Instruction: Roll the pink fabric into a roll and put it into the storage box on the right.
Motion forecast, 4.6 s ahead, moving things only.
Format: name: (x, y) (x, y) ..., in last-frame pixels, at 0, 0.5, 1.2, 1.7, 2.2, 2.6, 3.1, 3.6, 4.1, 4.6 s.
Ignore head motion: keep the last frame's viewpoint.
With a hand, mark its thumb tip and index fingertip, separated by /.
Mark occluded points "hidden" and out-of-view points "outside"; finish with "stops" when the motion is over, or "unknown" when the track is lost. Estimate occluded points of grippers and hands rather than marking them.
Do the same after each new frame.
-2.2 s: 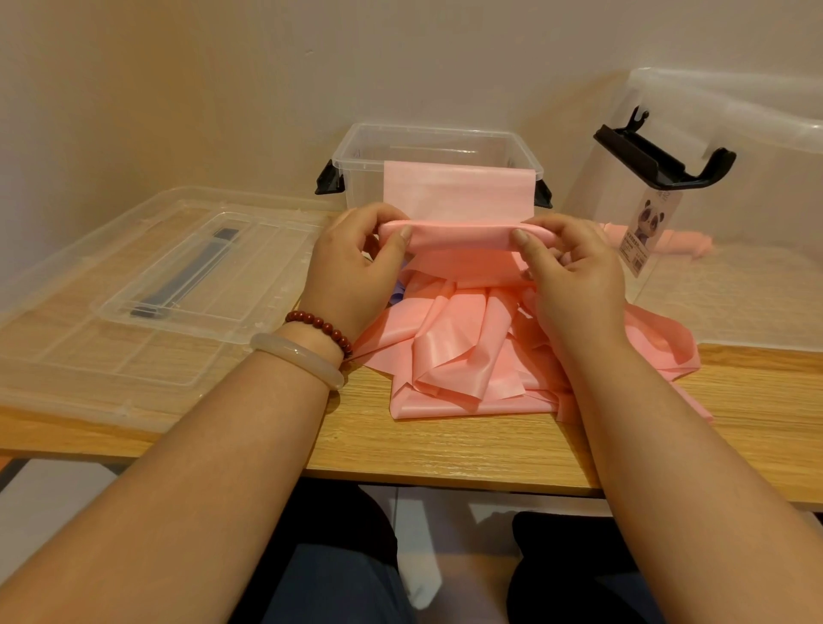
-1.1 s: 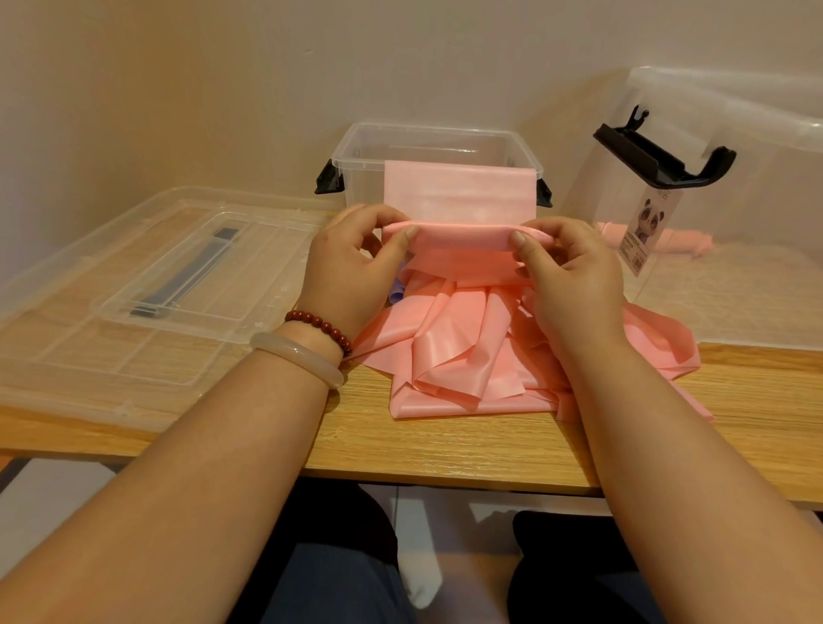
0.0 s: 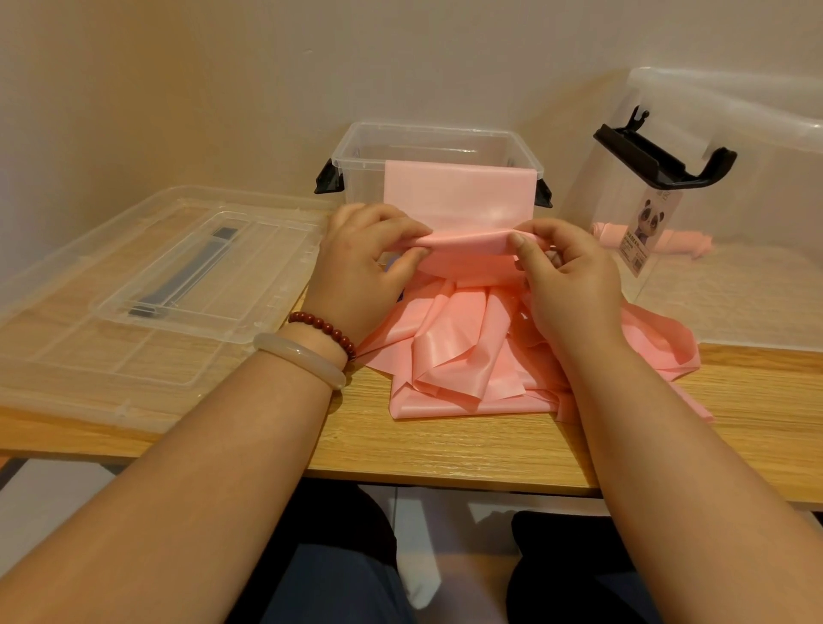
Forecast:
left hand: (420, 242)/(423, 230) (426, 244)/(428, 226) (422, 239)/(422, 233) (433, 252)/(432, 231) (424, 246)/(429, 243) (424, 245)/(428, 241) (435, 252)/(436, 230) (429, 246)/(434, 237) stops
right hand: (516, 230)/(509, 222) (509, 239)/(503, 234) (501, 244)/(502, 233) (509, 234)/(506, 225) (479, 258)/(497, 223) (475, 255)/(492, 224) (480, 244)/(472, 231) (474, 255)/(477, 242) (479, 242)/(477, 233) (482, 244)/(480, 236)

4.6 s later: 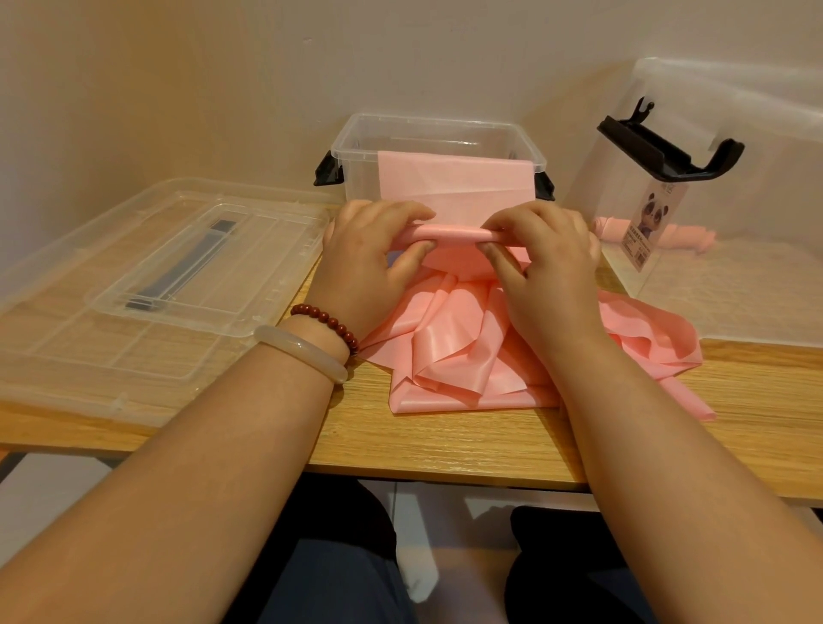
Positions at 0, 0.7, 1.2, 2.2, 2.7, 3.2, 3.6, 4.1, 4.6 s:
left hand: (429, 240)/(430, 217) (420, 233)/(423, 220) (398, 226)/(412, 212) (402, 229)/(414, 215) (401, 218)/(403, 202) (402, 214)/(406, 205) (410, 231)/(415, 221) (401, 256)/(408, 243) (403, 248)/(410, 247)
right hand: (484, 238)/(481, 230) (493, 240)/(496, 217) (505, 225)/(499, 202) (517, 221)/(515, 206) (505, 236)/(523, 193) (520, 219)/(525, 195) (529, 209)/(525, 206) (513, 239)/(515, 231) (518, 239)/(513, 234)

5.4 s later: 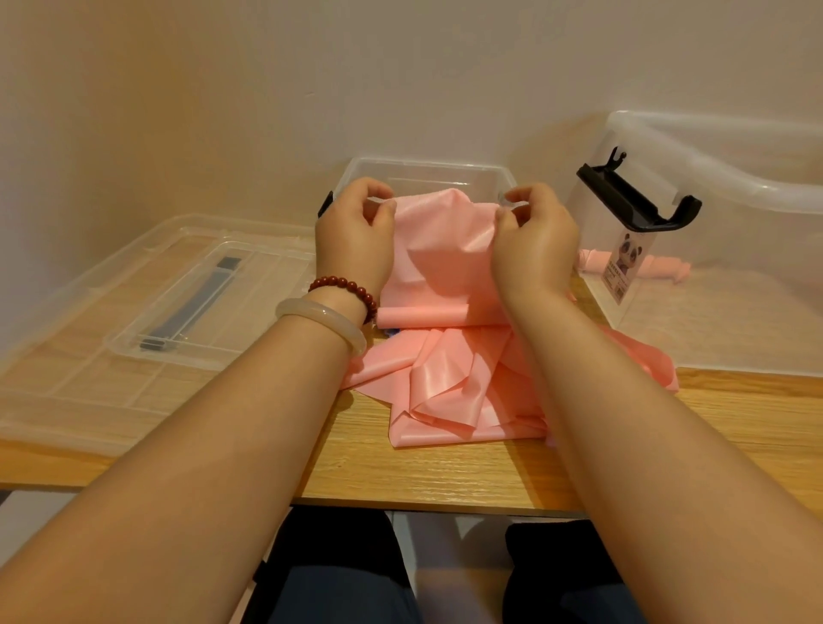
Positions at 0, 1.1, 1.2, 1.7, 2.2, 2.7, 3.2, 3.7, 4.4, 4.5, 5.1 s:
pink fabric strip: (442, 273) (436, 273) (435, 276) (432, 278) (432, 276) (432, 272) (437, 270) (436, 283) (432, 286) (432, 286) (434, 306)
left hand: (384, 198)/(391, 195) (372, 203)/(370, 157) (374, 207)/(370, 164) (394, 209)/(380, 226) (399, 191)/(404, 221) (399, 169)/(389, 207) (374, 204)/(391, 166) (376, 218)/(384, 192) (420, 276)/(429, 280) (424, 283)/(431, 291) (440, 322)/(433, 326)
right hand: (512, 207)/(506, 196) (519, 225)/(513, 179) (516, 229)/(507, 182) (474, 204)/(494, 218) (456, 214)/(469, 236) (492, 204)/(486, 171) (510, 201)/(501, 176) (492, 219)/(485, 204) (443, 293)/(440, 302) (431, 322)/(436, 329) (431, 327)/(433, 321)

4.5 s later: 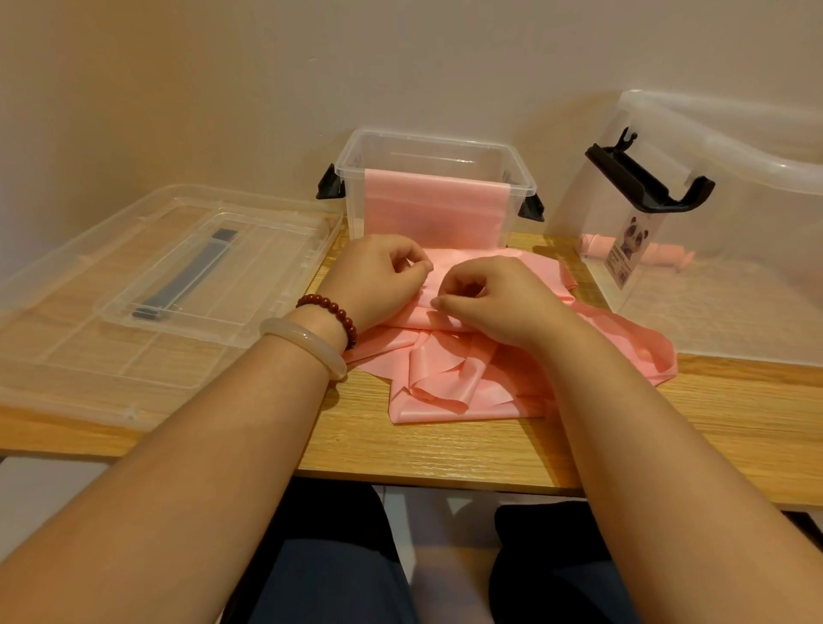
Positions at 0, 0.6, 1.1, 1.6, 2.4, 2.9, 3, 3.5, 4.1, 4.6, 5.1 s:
pink fabric strip: (433, 264) (436, 284) (443, 273) (446, 267) (451, 260) (446, 253) (448, 256) (450, 253) stops
left hand: (427, 259)/(433, 267) (441, 300)/(434, 304) (428, 270)/(431, 256) (421, 256)/(427, 239) (407, 235)/(403, 222) (400, 229)/(403, 233) (403, 229)/(406, 235) (421, 245)/(407, 206) (418, 239)/(408, 216) (399, 238)/(405, 222) (398, 231)/(397, 213)
right hand: (432, 299)/(437, 307) (432, 304)/(434, 299) (462, 278)/(460, 266) (474, 265)/(477, 237) (503, 236)/(507, 228) (489, 245)/(495, 216) (493, 241)/(496, 225) (498, 237)/(500, 213) (501, 235)/(494, 232) (503, 236)/(500, 228) (503, 241)/(505, 218)

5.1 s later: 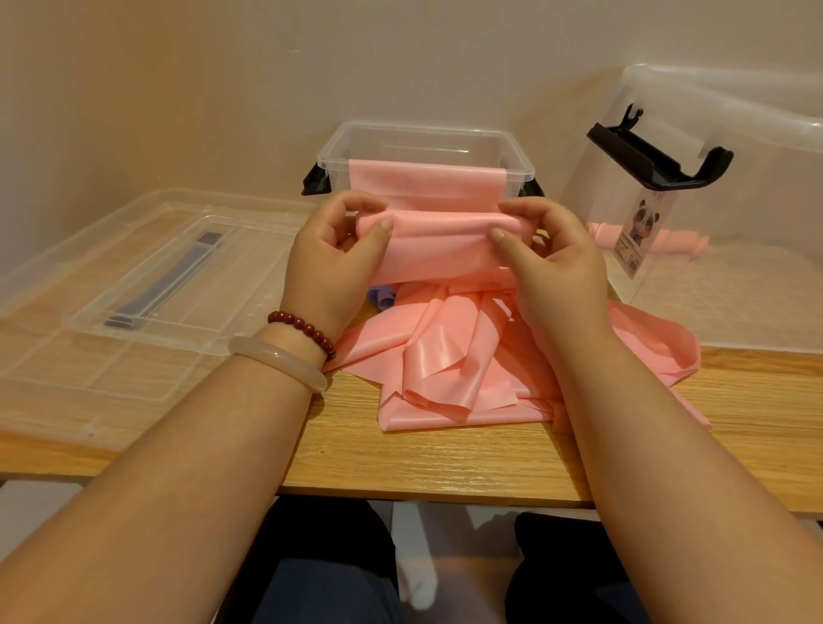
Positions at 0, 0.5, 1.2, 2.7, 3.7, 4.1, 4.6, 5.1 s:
pink fabric strip: (440, 238) (438, 234) (439, 228) (444, 214) (452, 217) stops
left hand: (384, 222)/(382, 202) (381, 222)/(379, 205) (378, 223)/(380, 203) (375, 224)/(380, 195) (384, 226)/(386, 193) (388, 217)/(377, 180) (367, 204)/(369, 176) (394, 224)/(373, 169)
right hand: (499, 228)/(500, 203) (489, 231)/(503, 199) (500, 220)/(506, 189) (505, 209)/(511, 205) (512, 216)/(521, 200) (519, 212)/(530, 183) (500, 219)/(527, 178) (506, 217)/(529, 178)

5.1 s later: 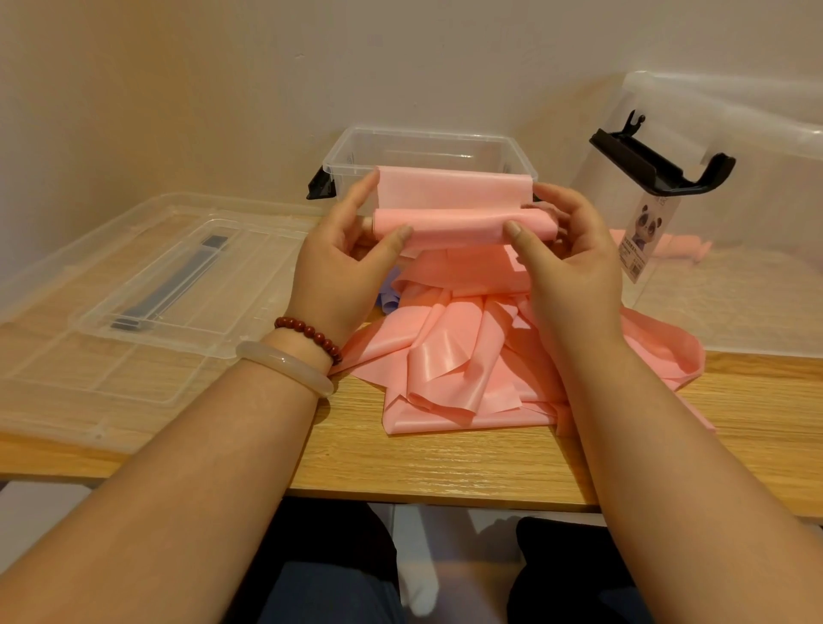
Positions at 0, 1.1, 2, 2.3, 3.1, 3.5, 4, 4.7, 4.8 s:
left hand: (398, 229)/(378, 175) (395, 222)/(392, 201) (401, 225)/(390, 177) (385, 220)/(383, 178) (389, 219)/(399, 193) (392, 218)/(397, 204) (377, 215)/(390, 202) (385, 227)/(392, 212) (383, 225)/(386, 206)
right hand: (509, 222)/(532, 184) (520, 218)/(533, 193) (511, 223)/(541, 182) (504, 227)/(540, 183) (523, 221)/(532, 192) (532, 213)/(534, 192) (523, 209)/(523, 209) (531, 214)/(530, 204) (530, 216)/(522, 204)

